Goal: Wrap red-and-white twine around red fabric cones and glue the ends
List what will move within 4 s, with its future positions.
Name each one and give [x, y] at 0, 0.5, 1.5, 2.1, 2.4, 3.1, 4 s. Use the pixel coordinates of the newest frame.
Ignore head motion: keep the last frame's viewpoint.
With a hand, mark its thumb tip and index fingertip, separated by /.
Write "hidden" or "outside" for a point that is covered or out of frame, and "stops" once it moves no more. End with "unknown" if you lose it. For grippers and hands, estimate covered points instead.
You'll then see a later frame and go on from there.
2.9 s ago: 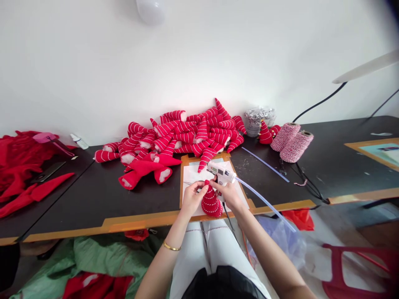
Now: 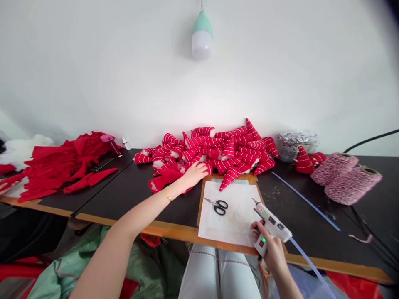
white hot glue gun: [272, 224] [272, 224] [269, 220] [266, 222] [268, 240] [257, 233] [255, 231]
red stuffed fabric cone: [171, 174] [183, 183] [218, 211] [224, 213] [228, 216] [230, 231] [229, 233]
right hand: [257, 222]/[258, 221] [257, 223]/[257, 221] [257, 222]/[257, 221] [255, 226]/[254, 225] [249, 237]/[250, 245] [241, 231]/[248, 248] [239, 231]/[247, 246]

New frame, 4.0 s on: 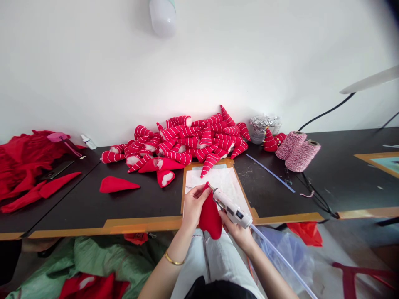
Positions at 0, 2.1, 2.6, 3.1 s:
white hot glue gun: [232, 208] [261, 175] stops
red stuffed fabric cone: [210, 215] [217, 196] stops
right hand: [217, 211]/[225, 223] [262, 179]/[264, 176] [203, 260]/[196, 260] [189, 236]/[186, 239]

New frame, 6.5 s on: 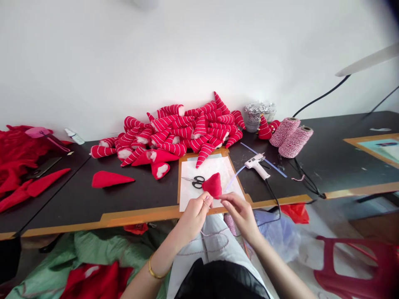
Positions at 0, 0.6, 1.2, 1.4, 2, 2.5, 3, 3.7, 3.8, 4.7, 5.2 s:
white hot glue gun: [256, 163] [256, 163] [256, 163] [256, 163] [256, 163] [256, 163] [256, 163] [250, 185] [244, 190] [236, 191] [235, 191]
red-and-white twine strand: [212, 235] [213, 229] [206, 222] [204, 220] [203, 219] [203, 218] [202, 215] stops
left hand: [212, 196]/[211, 210] [217, 195]/[215, 203] [216, 183]/[215, 185] [216, 180]/[214, 182] [213, 177]/[211, 179] [213, 177]/[210, 180] [209, 178]/[205, 181] stops
right hand: [218, 206]/[214, 203] [218, 197]/[217, 198] [217, 182]/[219, 168] [212, 178]/[208, 171] [209, 180]/[205, 175] [208, 181]/[204, 176] [233, 170]/[233, 163] [242, 189]/[239, 196] [235, 197]/[233, 205] [227, 198]/[227, 204] [227, 198]/[227, 205]

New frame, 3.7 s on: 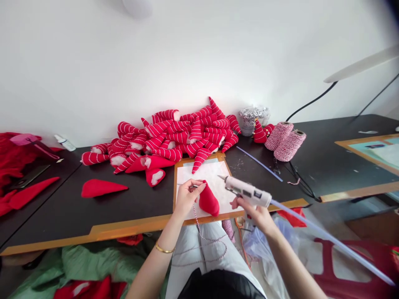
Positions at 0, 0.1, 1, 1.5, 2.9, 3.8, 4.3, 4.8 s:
white hot glue gun: [247, 192] [241, 198] [233, 199] [232, 199] [240, 167] stops
red stuffed fabric cone: [208, 199] [208, 200] [208, 201] [208, 200] [209, 199] [208, 211] [200, 198] [184, 154]
red-and-white twine strand: [198, 223] [198, 224] [197, 225] [197, 225] [199, 226] [214, 245] [222, 223] [212, 193]
left hand: [206, 184]/[202, 187] [206, 185]/[202, 187] [206, 185]/[203, 188] [206, 184]/[203, 187] [205, 185]/[198, 188] [214, 218]/[209, 198] [193, 199]/[196, 192] [183, 153]/[184, 155]
right hand: [239, 196]/[237, 204] [232, 205]/[230, 213] [225, 206]/[224, 212] [224, 206]/[225, 213] [237, 174]/[240, 173] [217, 189]/[211, 184] [216, 191]/[215, 199] [200, 167]/[199, 161]

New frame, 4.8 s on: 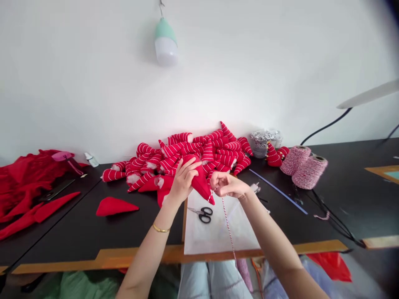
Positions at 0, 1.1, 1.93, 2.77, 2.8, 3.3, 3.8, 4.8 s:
red stuffed fabric cone: [199, 178] hidden [189, 159] [191, 156] [191, 155] [191, 162] stops
red-and-white twine strand: [228, 224] [221, 216] [217, 209] [219, 214] [218, 214] [216, 210] [220, 211] [210, 209]
right hand: [215, 194]/[214, 186] [198, 173]/[199, 174] [198, 169]/[199, 175] [196, 175]/[198, 176] [195, 175]/[198, 177] [197, 170]/[199, 175] [199, 168]/[200, 170] [200, 168]/[199, 172]

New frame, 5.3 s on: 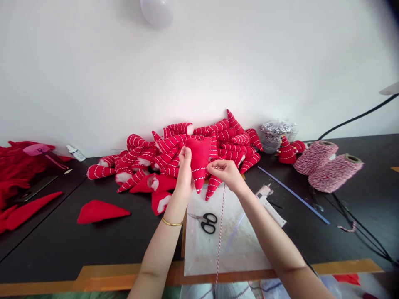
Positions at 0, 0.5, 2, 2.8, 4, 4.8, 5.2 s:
red stuffed fabric cone: [196, 163] [197, 162] [200, 164] [272, 131] [201, 169] [204, 165] [193, 163]
red-and-white twine strand: [221, 226] [220, 227] [210, 232] [224, 206] [238, 227] [237, 228] [244, 221]
right hand: [205, 169]/[206, 172] [205, 174]/[209, 177] [206, 167]/[213, 175] [276, 140]/[278, 149] [210, 169]/[212, 172] [206, 165]/[212, 171] [223, 162]/[223, 172]

